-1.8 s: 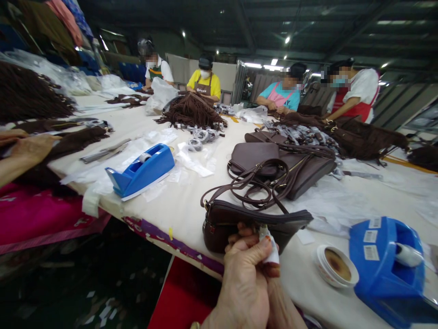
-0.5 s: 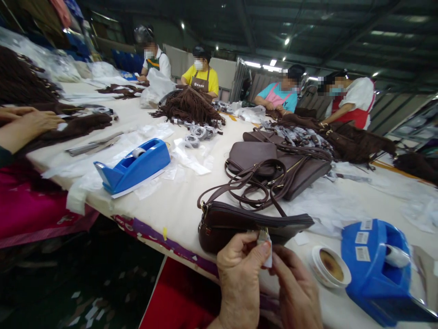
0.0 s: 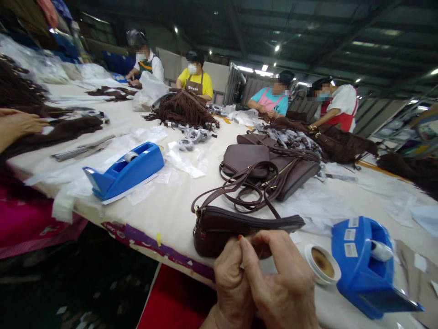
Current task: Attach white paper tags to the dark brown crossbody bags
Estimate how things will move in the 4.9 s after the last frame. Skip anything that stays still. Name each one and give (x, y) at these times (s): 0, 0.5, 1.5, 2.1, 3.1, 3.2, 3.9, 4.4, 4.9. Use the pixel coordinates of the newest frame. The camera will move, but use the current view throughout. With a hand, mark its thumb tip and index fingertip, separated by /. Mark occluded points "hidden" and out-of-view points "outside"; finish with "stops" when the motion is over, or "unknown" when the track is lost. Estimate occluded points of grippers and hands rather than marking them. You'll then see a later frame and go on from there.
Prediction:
dark brown crossbody bag: (243, 231) (243, 231) (243, 231) (243, 231) (243, 231) (245, 231) (246, 226) (247, 225) (249, 224)
white paper tag: (242, 264) (258, 245) (256, 247) (257, 259) (283, 225) stops
white paper tag: (294, 237) (294, 237) (294, 237) (294, 237) (294, 237) (294, 237) (294, 237) (284, 251) (268, 273)
left hand: (257, 249)/(258, 244) (256, 245)/(260, 235) (259, 244)/(255, 239) (264, 246)/(263, 246) (205, 238)/(195, 227) (208, 237)/(198, 214) (226, 259)/(224, 251) unknown
right hand: (246, 243)/(252, 247) (271, 245)/(264, 249) (267, 242)/(262, 250) (265, 240)/(264, 248) (274, 255)/(272, 251) (273, 251)/(273, 246) (258, 240)/(259, 219) (299, 246)/(292, 242) (276, 269)/(271, 274)

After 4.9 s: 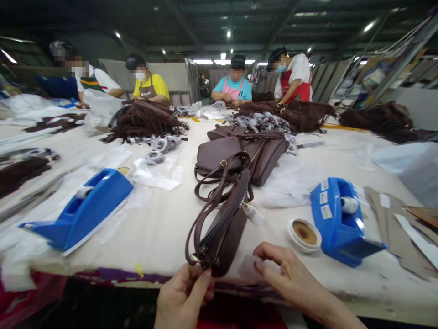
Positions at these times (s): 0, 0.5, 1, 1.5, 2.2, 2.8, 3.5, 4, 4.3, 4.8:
dark brown crossbody bag: (225, 225) (225, 223) (227, 224) (228, 222) (228, 221) (227, 219) (227, 218) stops
white paper tag: (251, 268) (220, 283) (225, 294) (221, 300) (218, 299) (213, 286) (210, 285) (212, 287) stops
right hand: (259, 260)/(256, 267) (224, 289)/(224, 288) (227, 292)/(228, 302) (221, 301)/(225, 311) (218, 295)/(219, 306) (215, 280)/(211, 282) (213, 277)/(208, 276) (212, 276)/(211, 273) (215, 274)/(214, 268) (220, 284)/(222, 279)

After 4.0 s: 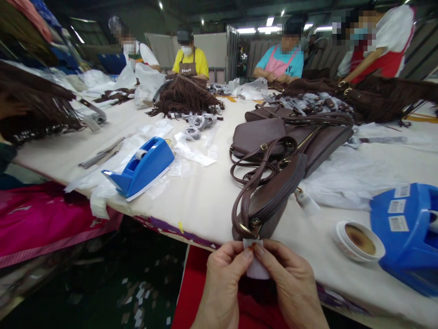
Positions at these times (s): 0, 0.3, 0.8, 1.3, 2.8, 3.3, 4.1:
left hand: (254, 249)/(255, 246) (259, 248)/(256, 249) (260, 247)/(256, 252) (261, 249)/(255, 256) stops
right hand: (255, 250)/(251, 248) (258, 250)/(254, 244) (263, 260)/(262, 256) (263, 266)/(255, 254) (253, 251)/(258, 260) (259, 260)/(254, 259) (258, 273)/(250, 255)

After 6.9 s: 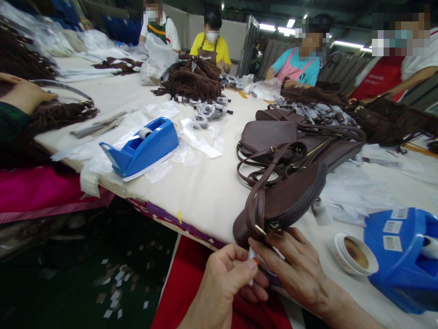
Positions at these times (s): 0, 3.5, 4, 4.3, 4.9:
white paper tag: (252, 260) (254, 249) (253, 245) stops
left hand: (257, 258)/(256, 264) (254, 248)/(253, 247) (253, 247)/(255, 247) (254, 251)/(256, 249) (252, 253)/(250, 250)

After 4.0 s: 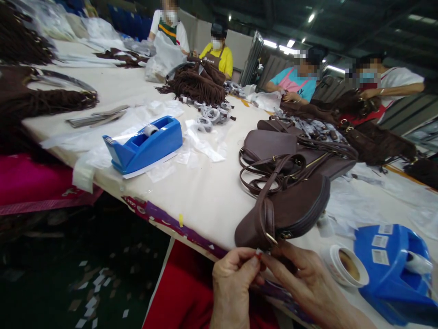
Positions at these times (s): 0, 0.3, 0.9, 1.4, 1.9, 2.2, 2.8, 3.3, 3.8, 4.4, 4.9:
white paper tag: (259, 254) (259, 254) (257, 254) (258, 258) (260, 259) (264, 266) (262, 271) (261, 270) (262, 270) (258, 258) (261, 259)
left hand: (260, 256)/(260, 256) (259, 260)/(261, 257) (257, 262)/(255, 259) (266, 262)/(264, 264) (262, 273)/(260, 264) (264, 281)/(263, 273) (262, 269)/(264, 268) (259, 267)/(259, 258) (265, 267)/(258, 256) (259, 257)/(257, 253) (259, 257)/(249, 258)
right hand: (265, 256)/(266, 270) (262, 253)/(267, 269) (262, 252)/(273, 269) (260, 252)/(267, 269) (279, 264)/(269, 264) (268, 261)/(267, 255) (259, 261)/(261, 257) (255, 265)/(264, 259) (258, 257)/(261, 256) (251, 256)/(255, 247) (253, 264)/(252, 263)

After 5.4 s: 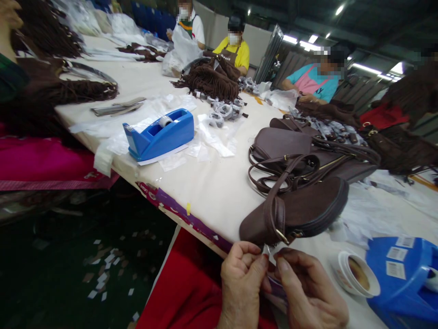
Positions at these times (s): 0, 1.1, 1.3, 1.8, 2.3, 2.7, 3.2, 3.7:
white paper tag: (268, 254) (270, 258) (275, 261) (269, 265) (266, 263) (267, 265) (273, 258) (270, 258)
left hand: (270, 253)/(258, 255) (272, 254)/(264, 254) (270, 255)/(266, 256) (271, 267)/(267, 262) (274, 263)/(265, 260) (274, 261)/(264, 255) (269, 269)/(278, 260) (267, 276)/(282, 269)

